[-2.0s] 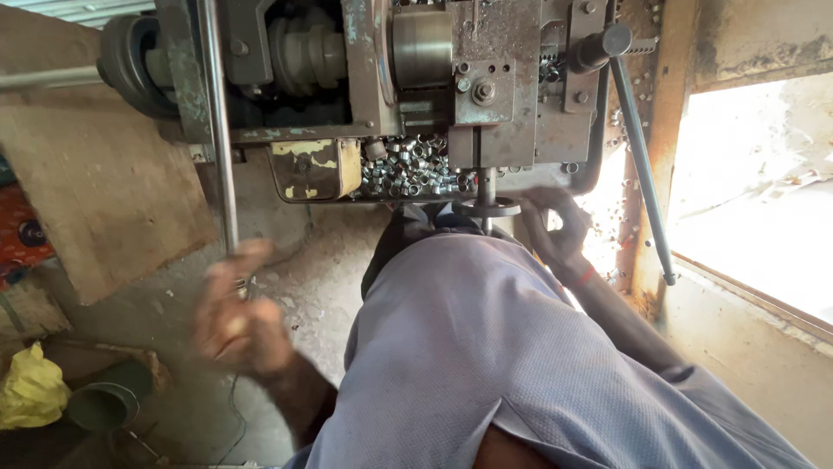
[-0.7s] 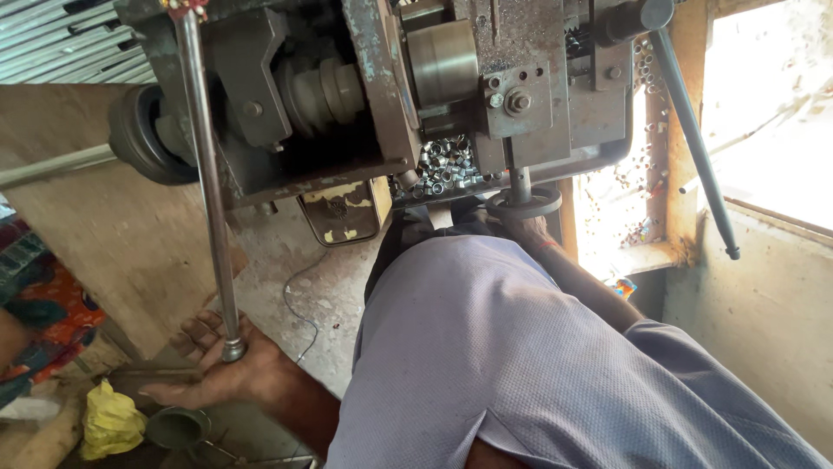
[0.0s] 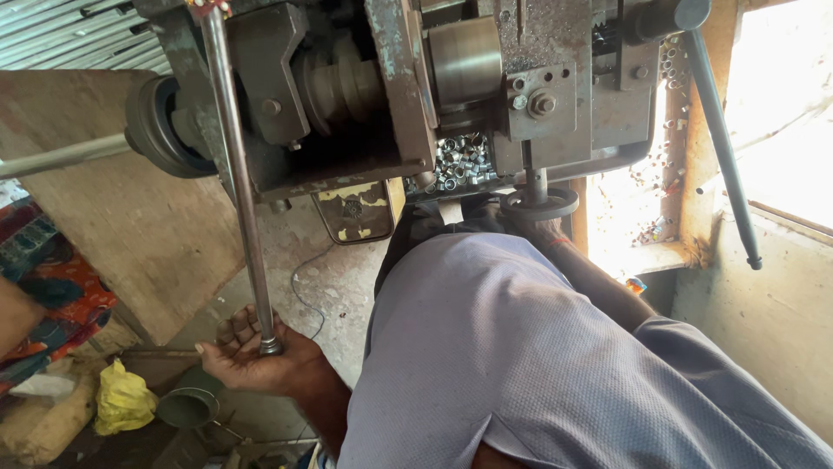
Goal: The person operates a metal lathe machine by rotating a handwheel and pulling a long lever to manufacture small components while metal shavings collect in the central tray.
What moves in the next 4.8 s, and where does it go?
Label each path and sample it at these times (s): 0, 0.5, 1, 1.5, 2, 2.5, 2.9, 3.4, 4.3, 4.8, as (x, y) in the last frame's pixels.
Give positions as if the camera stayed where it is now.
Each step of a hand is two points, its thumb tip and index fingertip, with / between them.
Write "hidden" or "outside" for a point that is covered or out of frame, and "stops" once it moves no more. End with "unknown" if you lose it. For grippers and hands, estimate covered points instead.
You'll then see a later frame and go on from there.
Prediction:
long steel lever: (239, 176) (244, 178) (241, 175) (215, 171) (202, 174) (186, 175) stops
left hand: (198, 350)/(227, 328) (204, 352)/(233, 331) (202, 353)/(229, 329) (157, 361)/(181, 339) (136, 362)/(158, 336) (107, 358)/(132, 338) (105, 355)/(133, 339) (109, 352)/(142, 338) stops
right hand: (496, 201)/(516, 169) (494, 203)/(514, 172) (492, 204)/(512, 168) (493, 200)/(511, 184) (501, 193)/(524, 157) (496, 197)/(516, 167) (478, 205)/(486, 223) (555, 222)/(546, 217) (563, 227)/(556, 233) (508, 224)/(506, 220)

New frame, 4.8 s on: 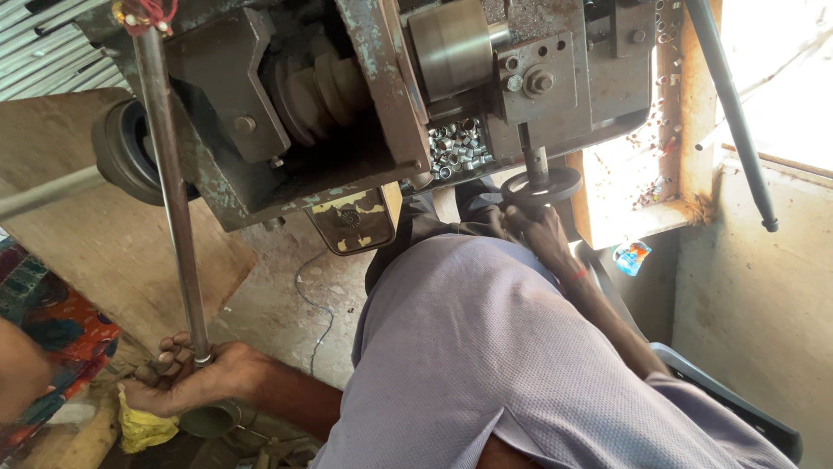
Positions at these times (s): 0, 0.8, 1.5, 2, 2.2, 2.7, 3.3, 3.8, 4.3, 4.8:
left hand: (120, 391)/(155, 373) (119, 392)/(154, 372) (120, 390)/(152, 371) (119, 390)/(153, 374) (123, 387)/(151, 368) (148, 389)/(183, 371) (118, 397)/(151, 372) (120, 397)/(154, 375) (120, 397)/(157, 375) (120, 394)/(151, 371)
right hand: (509, 207)/(506, 203) (595, 192)/(550, 206) (608, 180)/(572, 211) (506, 197)/(506, 199) (546, 188)/(543, 189) (544, 182)/(545, 175) (552, 194)/(542, 192) (573, 185)/(544, 201) (594, 182)/(554, 213) (508, 196)/(512, 208)

